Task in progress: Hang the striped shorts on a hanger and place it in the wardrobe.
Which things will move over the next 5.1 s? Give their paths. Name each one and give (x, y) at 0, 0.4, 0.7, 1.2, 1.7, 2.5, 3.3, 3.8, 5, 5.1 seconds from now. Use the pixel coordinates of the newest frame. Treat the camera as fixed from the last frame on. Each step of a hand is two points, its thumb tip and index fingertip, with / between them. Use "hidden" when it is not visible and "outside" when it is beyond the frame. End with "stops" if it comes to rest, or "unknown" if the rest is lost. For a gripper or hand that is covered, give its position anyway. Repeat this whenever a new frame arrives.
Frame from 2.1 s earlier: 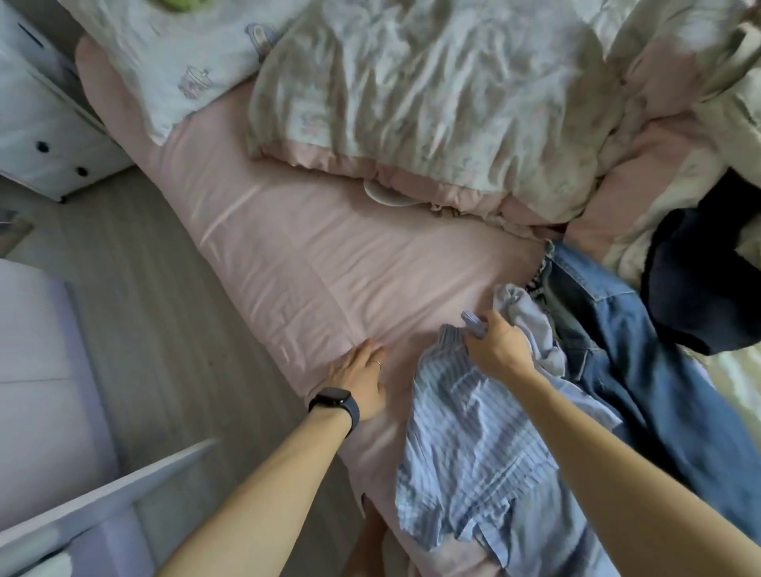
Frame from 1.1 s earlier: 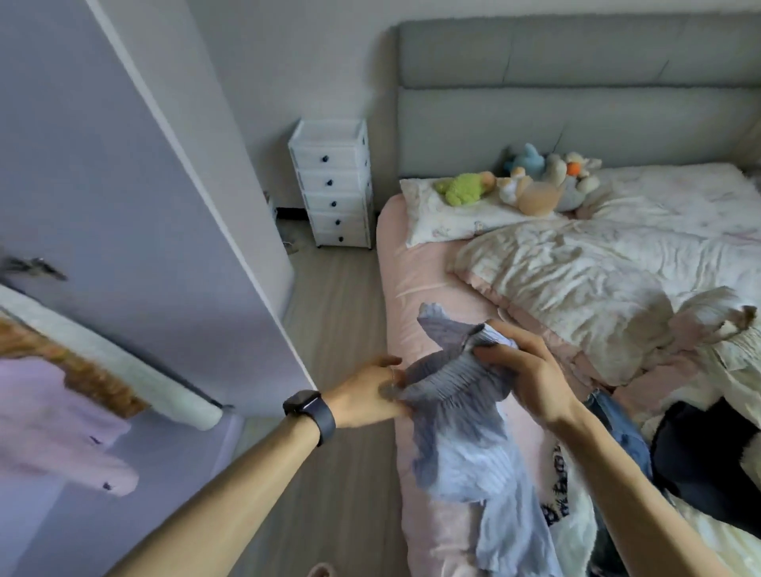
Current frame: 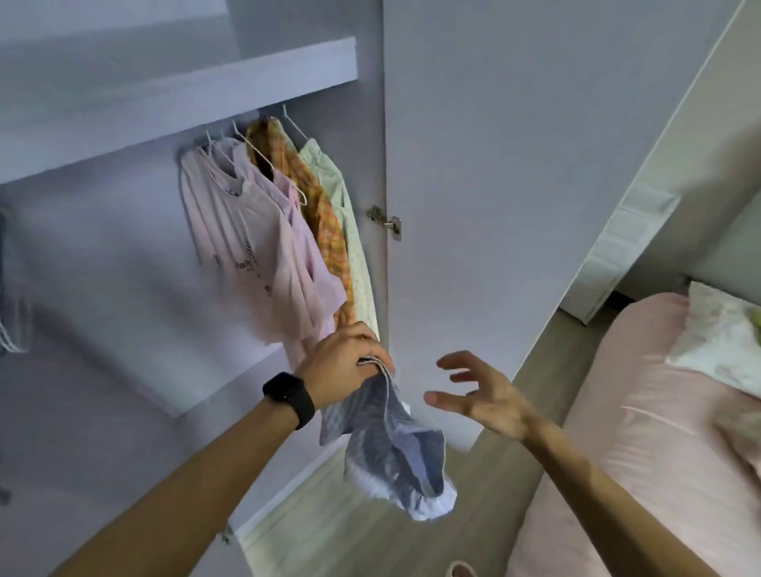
blue striped shorts: (390, 443) (405, 386) (433, 379) (327, 385) (343, 395) (344, 381) (236, 400) (129, 451) (19, 539) (21, 541)
left hand: (376, 361)/(393, 363) (390, 317)/(387, 310) (376, 360)/(355, 362) (279, 341)/(262, 362) (269, 389)/(245, 371) (266, 390)/(261, 387) (80, 398)/(87, 422) outside outside outside
right hand: (425, 396)/(432, 367) (396, 346)/(384, 333) (389, 318)/(388, 312) (362, 331)/(368, 310) (296, 349)/(296, 344) (328, 304)/(328, 300) (306, 307)/(309, 309) (198, 325)/(198, 326) outside/(30, 303) (3, 271)/(28, 283)

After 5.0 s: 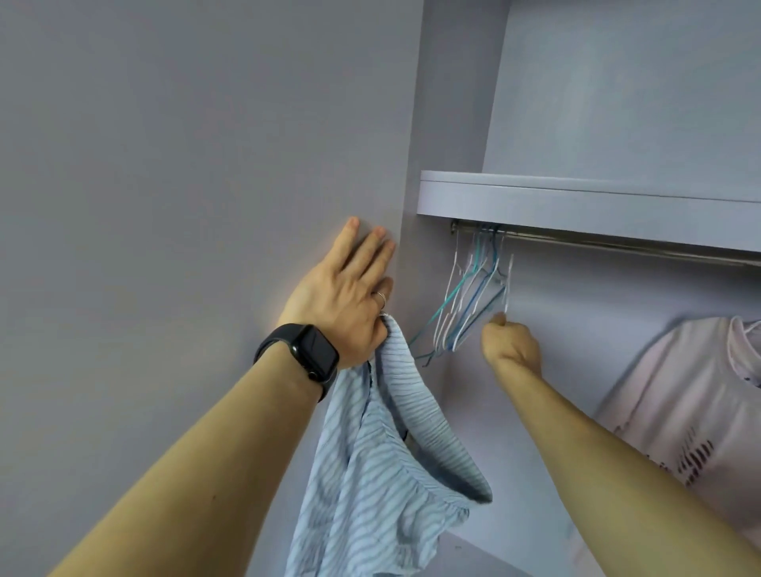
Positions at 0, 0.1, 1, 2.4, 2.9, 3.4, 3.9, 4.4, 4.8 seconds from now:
blue striped shorts: (375, 470) (374, 473) outside hidden hidden hidden hidden outside outside
white wire hanger: (508, 297) (521, 285) outside outside hidden hidden outside outside outside
left hand: (392, 312)/(396, 264) (391, 317)/(395, 274) outside outside outside (753, 571)/outside outside outside outside
right hand: (504, 317)/(503, 337) (527, 302)/(520, 323) unknown

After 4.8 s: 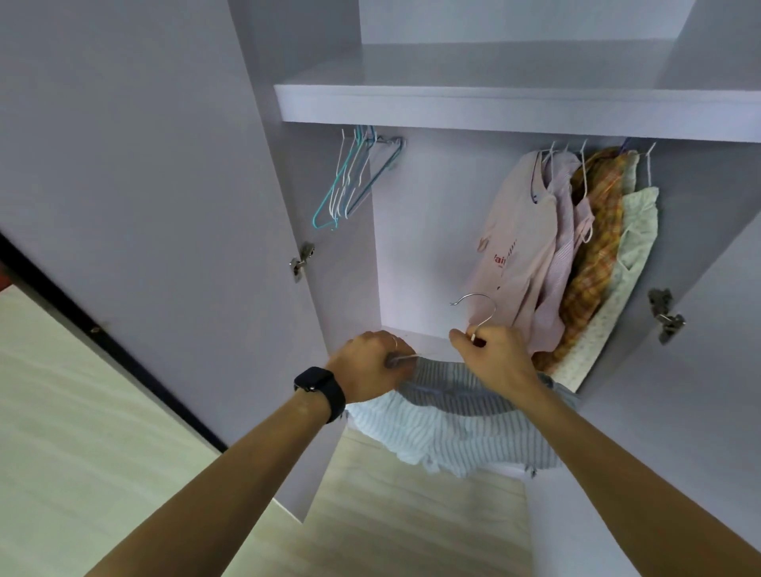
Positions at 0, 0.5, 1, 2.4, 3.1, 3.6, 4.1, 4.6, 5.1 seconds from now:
blue striped shorts: (452, 422) (412, 395) (413, 402) (495, 303) (503, 231) (497, 238) stops
white wire hanger: (464, 363) (418, 308) (408, 327) (488, 192) (520, 153) (514, 166) (524, 146) stops
left hand: (408, 359)/(413, 353) (411, 306)/(403, 315) (413, 310)/(413, 323) (440, 145)/(444, 92) (450, 155)/(450, 101) (447, 163)/(449, 105) (469, 189)/(479, 127) (542, 432)/(576, 402) outside
right hand: (455, 334)/(480, 359) (497, 345)/(507, 366) (494, 359)/(507, 384) (524, 240)/(528, 246) (529, 200)/(544, 194) (513, 214)/(545, 191) (551, 203)/(553, 194) (592, 491)/(600, 474) outside

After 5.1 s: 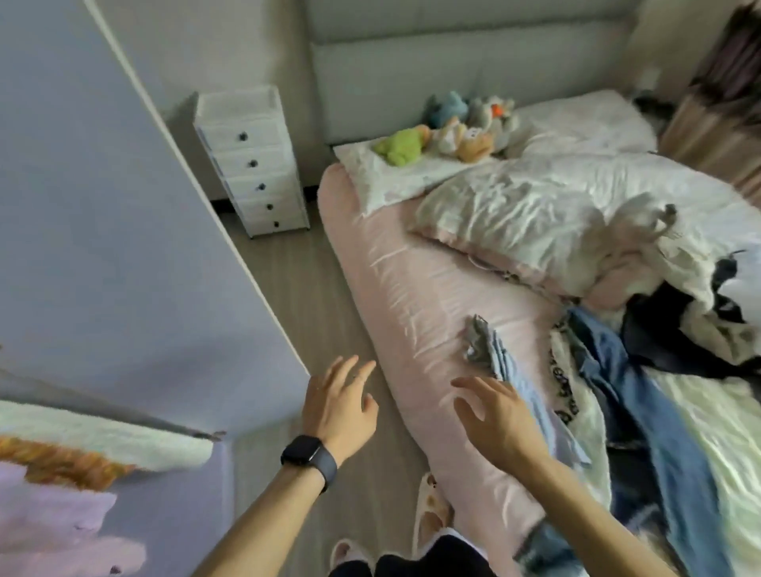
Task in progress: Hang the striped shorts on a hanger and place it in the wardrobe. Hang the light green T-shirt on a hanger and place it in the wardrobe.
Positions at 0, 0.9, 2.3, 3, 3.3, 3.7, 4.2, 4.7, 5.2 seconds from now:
light green T-shirt with dog print: (523, 387) (523, 387) (429, 360) (131, 571) (123, 571) (101, 517) (38, 549) outside outside
left hand: (367, 391)/(372, 357) (480, 392)/(470, 365) (392, 326)/(383, 325) (57, 524)/outside outside (40, 510)/(44, 546) outside outside unknown
right hand: (458, 402)/(452, 385) (534, 384)/(542, 370) (432, 355)/(422, 320) (130, 430)/(166, 425) (41, 478)/(72, 471) outside outside outside outside

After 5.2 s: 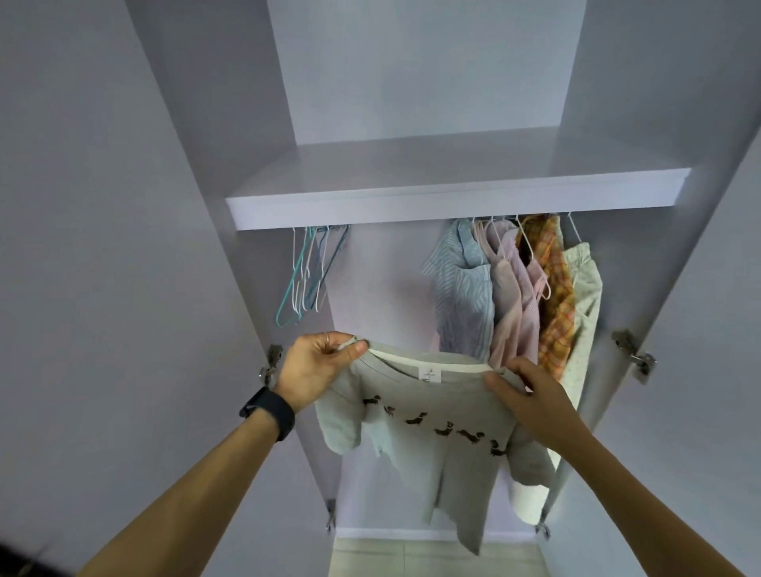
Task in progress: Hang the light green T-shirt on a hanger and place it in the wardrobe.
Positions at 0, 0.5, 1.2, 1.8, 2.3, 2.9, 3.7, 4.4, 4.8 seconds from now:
light green T-shirt with dog print: (428, 434) (375, 434) (280, 414) (264, 416) (259, 422) (370, 452) (457, 523) (499, 513) (461, 450)
white wire hanger: (321, 271) (321, 271) (321, 271) (323, 259) (355, 253) (402, 351) (512, 449) (548, 342) (481, 382)
left hand: (366, 345)/(364, 347) (307, 360)/(309, 358) (206, 343)/(196, 340) (223, 335)/(230, 306) (218, 340)/(223, 317) (355, 385)/(360, 390) (461, 442)/(462, 456) (461, 395)/(474, 406) (436, 349)/(449, 352)
right hand: (486, 376)/(499, 388) (446, 378)/(448, 366) (345, 351)/(341, 343) (316, 295)/(322, 303) (354, 265)/(359, 274) (483, 408)/(481, 442) (539, 412)/(524, 429) (579, 344)/(593, 362) (521, 371)/(519, 375)

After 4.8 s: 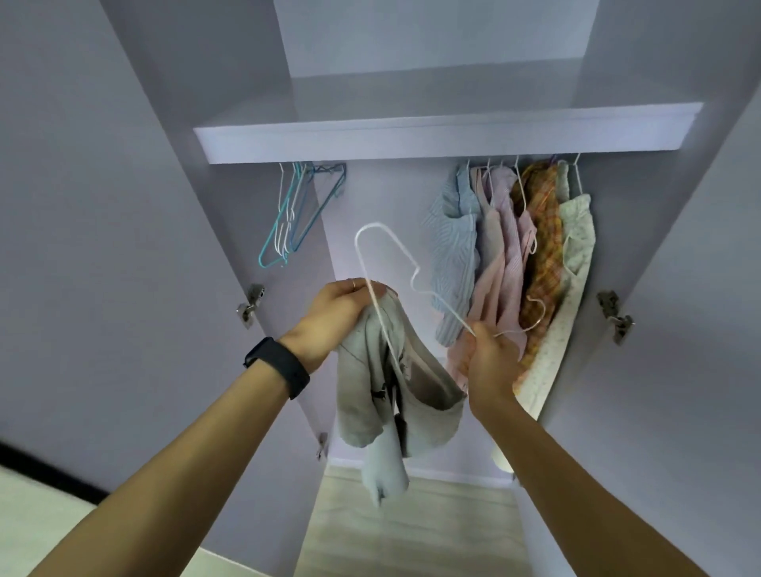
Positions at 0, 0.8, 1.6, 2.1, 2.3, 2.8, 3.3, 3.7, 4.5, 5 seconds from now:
light green T-shirt with dog print: (390, 387) (385, 345) (414, 320) (440, 357) (456, 359) (427, 357) (388, 375) (384, 382) (434, 362) (427, 304)
white wire hanger: (428, 327) (447, 272) (473, 255) (451, 264) (449, 239) (442, 255) (392, 264) (389, 285) (402, 261) (417, 216)
left hand: (378, 289)/(392, 294) (309, 219)/(310, 225) (302, 201)/(308, 207) (388, 233)/(390, 245) (384, 256)/(385, 268) (408, 264)/(403, 272) (405, 249)/(404, 255) (387, 262)/(395, 278) (352, 221)/(353, 160) (367, 189)/(354, 140)
right hand: (470, 319)/(465, 323) (490, 261)/(497, 293) (515, 241)/(517, 274) (447, 223)/(471, 257) (441, 196)/(476, 232) (440, 224)/(449, 264) (480, 293)/(482, 313) (478, 324)/(465, 319) (445, 288)/(445, 297) (444, 240)/(444, 244)

